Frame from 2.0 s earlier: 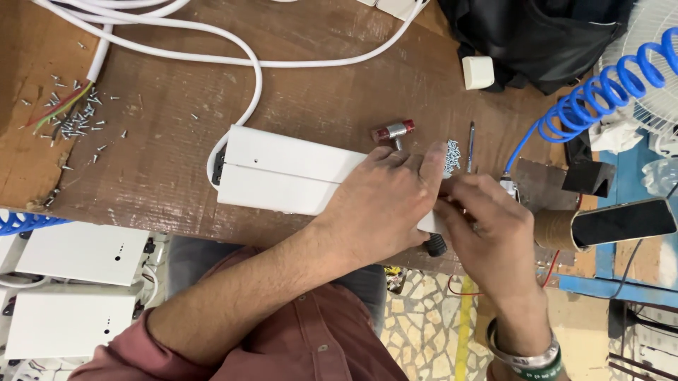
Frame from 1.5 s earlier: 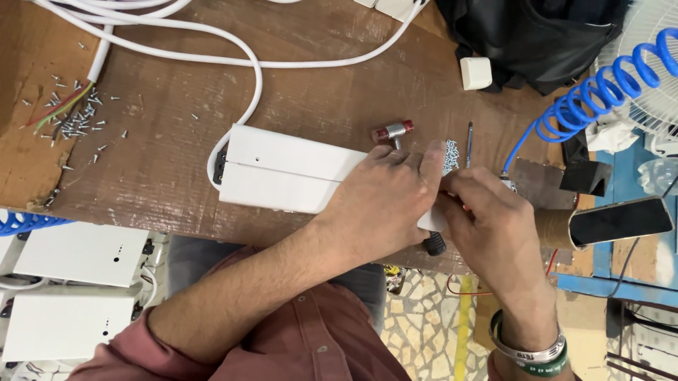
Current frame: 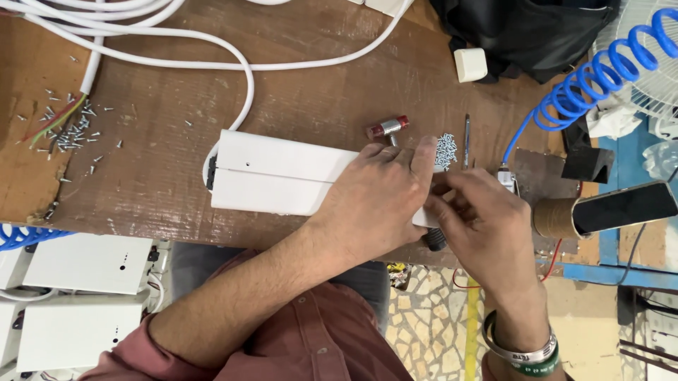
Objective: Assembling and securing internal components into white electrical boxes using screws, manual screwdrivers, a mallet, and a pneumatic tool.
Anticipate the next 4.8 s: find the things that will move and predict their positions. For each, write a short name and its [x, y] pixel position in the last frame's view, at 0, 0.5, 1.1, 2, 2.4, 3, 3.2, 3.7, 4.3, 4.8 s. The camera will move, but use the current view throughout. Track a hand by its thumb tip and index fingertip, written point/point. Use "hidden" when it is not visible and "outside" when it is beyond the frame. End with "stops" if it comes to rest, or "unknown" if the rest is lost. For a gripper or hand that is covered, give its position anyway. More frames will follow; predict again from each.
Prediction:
white electrical box: [323, 181] [323, 180] [328, 180] [330, 179] [340, 182] [366, 167] stops
silver pneumatic screwdriver: [509, 187] [509, 187] [509, 187] [509, 187] [509, 187] [509, 187] [509, 187] [500, 184] [639, 228] [622, 226]
small silver screw: hidden hidden hidden hidden [470, 192] [446, 217] [447, 216] [456, 215] stops
left hand: [418, 230]/[421, 137] [421, 233]/[423, 136] [418, 232]/[423, 136] [424, 234]/[431, 136] [426, 239]/[431, 137] [435, 224]/[456, 202] [444, 220]/[457, 210] [445, 218]/[449, 210] [445, 224]/[446, 207] [445, 223]/[441, 205]
right hand: [432, 201]/[442, 180] [439, 195]/[442, 181] [441, 197]/[445, 179] [436, 199]/[443, 183] [475, 195]/[477, 188] [446, 224]/[445, 217] [443, 229]/[439, 222] [491, 196]/[504, 191] outside/[656, 207] outside/[626, 216]

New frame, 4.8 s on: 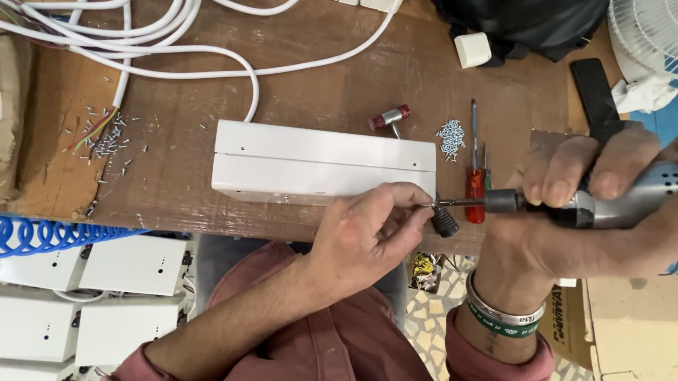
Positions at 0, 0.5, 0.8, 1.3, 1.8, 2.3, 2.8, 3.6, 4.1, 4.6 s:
white electrical box: [324, 164] [324, 164] [324, 164] [324, 164] [324, 164] [330, 166] [328, 168] [337, 171] stops
silver pneumatic screwdriver: [609, 199] [598, 197] [600, 189] [583, 92] [569, 98] [555, 96] [558, 91] [525, 76] [482, 85] [569, 108]
small silver screw: [434, 204] [432, 202] [440, 195] [430, 168] [424, 167] hidden hidden hidden hidden hidden
left hand: [424, 217]/[417, 199] [418, 212]/[425, 202] [425, 204]/[435, 197] [424, 173]/[434, 168] [417, 168]/[422, 164] [410, 169]/[421, 168] [402, 166]/[413, 167] [411, 176]/[422, 168] [412, 172]/[412, 157] [415, 174]/[426, 162]
right hand: outside/[613, 189] [627, 200]/[590, 186] [639, 185]/[615, 151] [513, 93]/[554, 50] [470, 112]/[512, 67] [443, 112]/[488, 65] [452, 112]/[506, 61] [437, 120]/[468, 62] [407, 134]/[427, 89] [460, 122]/[503, 72]

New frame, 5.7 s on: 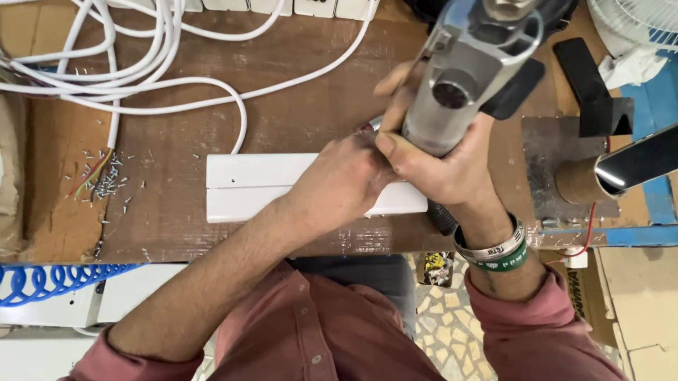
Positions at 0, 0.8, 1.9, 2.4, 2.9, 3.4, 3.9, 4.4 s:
silver pneumatic screwdriver: [456, 87] [462, 91] [460, 96] [460, 100] [458, 100] [459, 98] [469, 96] [465, 97]
left hand: [392, 173]/[400, 167] [386, 170]/[398, 172] [385, 172]/[389, 167] [385, 164]/[389, 159] [387, 162]/[390, 160] [388, 163]/[389, 156] [389, 165]/[391, 160] [388, 164]/[392, 162]
right hand: [386, 135]/[406, 84] [390, 145]/[400, 95] [386, 151]/[406, 94] [386, 155]/[398, 110] [384, 155]/[398, 110] [386, 155]/[397, 111] [388, 155]/[402, 103] [387, 152]/[404, 109]

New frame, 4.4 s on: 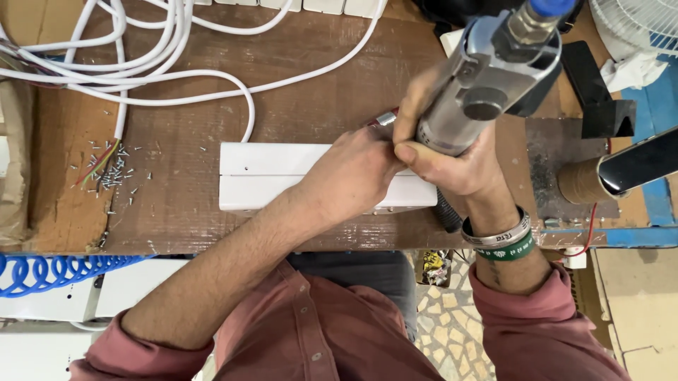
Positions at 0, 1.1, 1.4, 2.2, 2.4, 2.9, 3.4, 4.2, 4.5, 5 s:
white electrical box: [328, 177] [324, 183] [347, 186] stops
silver pneumatic screwdriver: [479, 93] [642, 195] [618, 244] [604, 241] [604, 233] [656, 221] [493, 147] [392, 139] [369, 137] [339, 124]
small silver screw: hidden hidden hidden hidden hidden [461, 118] [252, 181] [265, 202] [266, 201] [267, 196]
left hand: [398, 161]/[401, 159] [411, 166]/[404, 154] [424, 158]/[413, 149] [425, 134]/[425, 124] [428, 139]/[426, 125] [457, 116]/[457, 110] [255, 193]/[249, 186] [249, 219]/[259, 202] [255, 220]/[259, 207] [267, 205]/[232, 150]
right hand: [399, 148]/[417, 105] [600, 187]/[648, 142] [578, 239]/[605, 211] [548, 239]/[566, 219] [552, 232]/[569, 212] [589, 211]/[619, 190] [517, 153]/[508, 139] [388, 142]/[384, 104] [360, 137]/[352, 83] [276, 139]/[303, 69]

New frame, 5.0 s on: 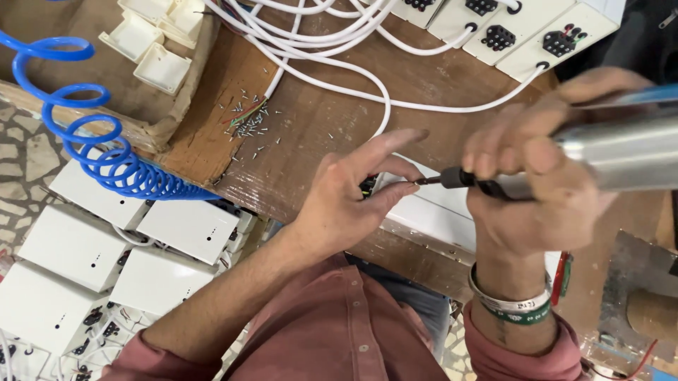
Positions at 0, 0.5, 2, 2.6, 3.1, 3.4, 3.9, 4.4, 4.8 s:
silver pneumatic screwdriver: [593, 159] [580, 140] [561, 152] [553, 155] [562, 172] [564, 171] [565, 176] [559, 152] [546, 115]
left hand: [413, 190]/[419, 128] [400, 180]/[407, 121] [394, 150]/[406, 153] [388, 147]/[400, 148] [394, 148]/[404, 158] [394, 149]/[403, 165] [391, 151]/[405, 157] [394, 154]/[409, 155] [395, 152]/[411, 157]
right hand: [511, 143]/[577, 96] [484, 131]/[516, 99] [457, 154]/[495, 115] [460, 150]/[494, 111] [504, 170]/[536, 131] [515, 165]/[540, 118] [487, 166]/[527, 132] [493, 137]/[536, 94] [468, 116]/[495, 74]

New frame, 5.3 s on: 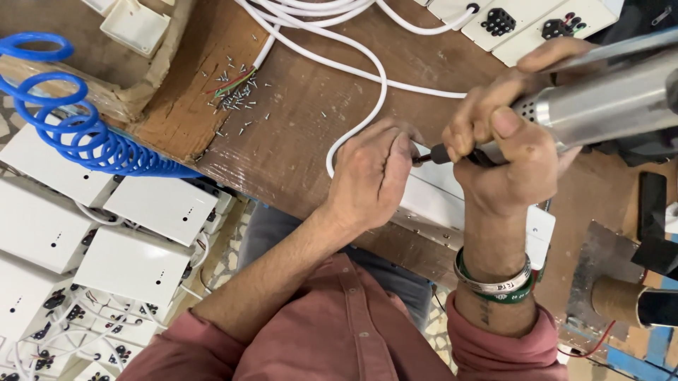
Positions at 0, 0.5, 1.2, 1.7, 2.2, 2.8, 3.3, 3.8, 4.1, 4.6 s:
white electrical box: [462, 201] [462, 200] [463, 201] [471, 205] [473, 206] [461, 204] [520, 215] [504, 216] [489, 179] [497, 172]
silver pneumatic screwdriver: [583, 114] [573, 119] [586, 141] [614, 135] [647, 247] [603, 277] stops
red-handled screwdriver: [547, 212] [547, 212] [547, 212] [547, 212] [547, 212] [612, 249] [651, 223] outside outside [604, 76]
left hand: [402, 139]/[415, 145] [401, 139]/[414, 144] [401, 139]/[414, 144] [408, 147]/[415, 152] [420, 169]/[420, 163] [417, 168]/[409, 156] [437, 176]/[450, 164] [435, 222]/[452, 152] [423, 187]/[440, 117] [427, 145]/[432, 121]
right hand: [501, 116]/[527, 73] [485, 120]/[515, 78] [491, 139]/[535, 99] [530, 129]/[562, 91] [610, 246]/[651, 246] [522, 265]/[547, 261] [519, 220]/[521, 218] [557, 181]/[536, 182] [648, 179]/[592, 182] outside/[635, 66]

